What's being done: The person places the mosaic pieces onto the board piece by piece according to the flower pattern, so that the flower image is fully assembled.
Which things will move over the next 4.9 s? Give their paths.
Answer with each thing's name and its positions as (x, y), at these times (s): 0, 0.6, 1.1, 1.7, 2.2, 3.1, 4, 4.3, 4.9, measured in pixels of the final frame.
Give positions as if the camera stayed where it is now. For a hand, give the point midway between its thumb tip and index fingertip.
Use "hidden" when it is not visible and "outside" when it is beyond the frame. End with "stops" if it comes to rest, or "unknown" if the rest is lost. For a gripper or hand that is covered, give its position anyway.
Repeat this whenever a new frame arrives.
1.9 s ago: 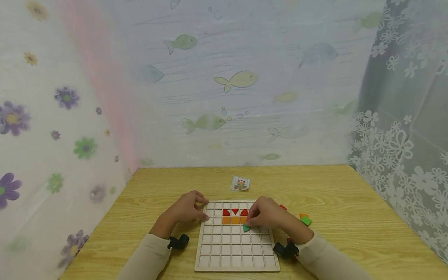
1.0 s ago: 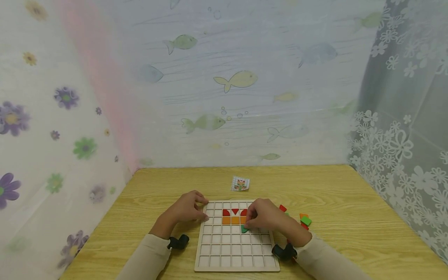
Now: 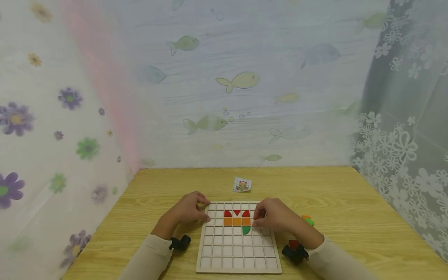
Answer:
orange square piece: hidden (289, 226) (289, 226) (289, 226) (289, 226) (281, 222) (265, 220) (259, 221) (246, 224)
left hand: (209, 212) (209, 212) (212, 219) stops
right hand: (251, 223) (271, 215) (285, 215) (288, 225) (288, 227) (281, 223) (265, 221) (258, 222) (247, 225)

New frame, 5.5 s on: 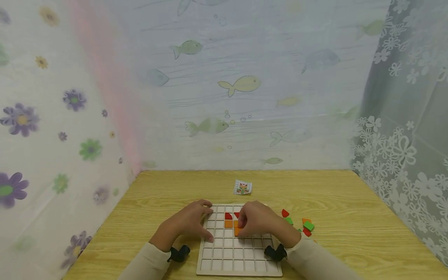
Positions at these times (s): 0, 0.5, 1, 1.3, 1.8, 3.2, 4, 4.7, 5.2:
dark green quarter-circle piece: (299, 234) (299, 234) (299, 234) (299, 234) (299, 234) (299, 234) (299, 234) (297, 233) (289, 228)
right hand: (238, 233) (237, 233) (238, 235) (237, 235) (241, 231) (279, 221) (292, 227) (292, 232) (289, 228)

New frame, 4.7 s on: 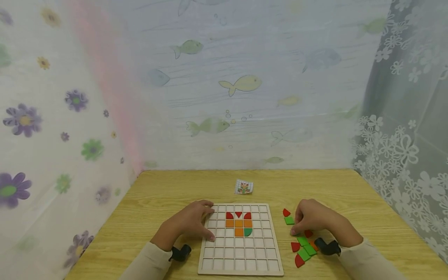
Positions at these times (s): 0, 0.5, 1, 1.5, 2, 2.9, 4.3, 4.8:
dark green quarter-circle piece: (298, 233) (290, 228) (283, 221) (268, 219) (256, 220) (238, 227) (229, 232) (229, 232)
right hand: (293, 231) (290, 228) (280, 221) (265, 217) (253, 218) (235, 223) (228, 230) (228, 230)

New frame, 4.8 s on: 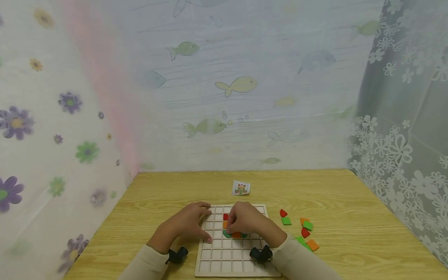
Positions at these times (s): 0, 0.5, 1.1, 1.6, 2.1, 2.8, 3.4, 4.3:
right hand: (226, 232) (226, 232) (227, 231) (235, 227) (254, 220) (282, 221) (285, 223) (278, 224)

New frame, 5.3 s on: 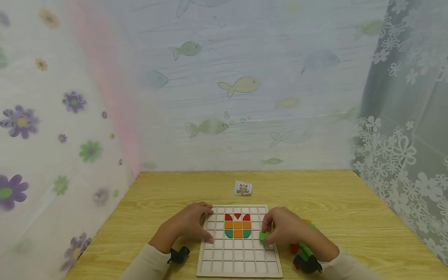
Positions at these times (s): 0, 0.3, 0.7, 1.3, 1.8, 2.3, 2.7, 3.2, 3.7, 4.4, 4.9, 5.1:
light green square piece: (264, 236) (259, 242) stops
red quarter-circle piece: (285, 213) (285, 213) (285, 213) (285, 213) (285, 213) (285, 213) (284, 213) (284, 214) (286, 215) (277, 215) (265, 220) (262, 223)
right hand: (262, 237) (258, 242) (256, 244) (256, 244) (262, 230) (275, 211) (280, 212) (282, 215) (284, 216) (277, 215) (266, 218) (262, 221)

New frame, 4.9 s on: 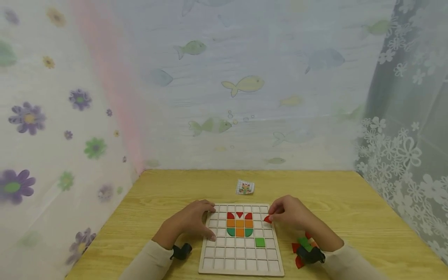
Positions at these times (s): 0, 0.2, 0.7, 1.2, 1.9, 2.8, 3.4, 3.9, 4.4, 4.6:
red quarter-circle piece: (267, 219) (264, 222) (256, 231) (251, 240) stops
right hand: (268, 217) (264, 220) (254, 228) (249, 236) (248, 239) (251, 237) (288, 219) (309, 220) (311, 227) (312, 228)

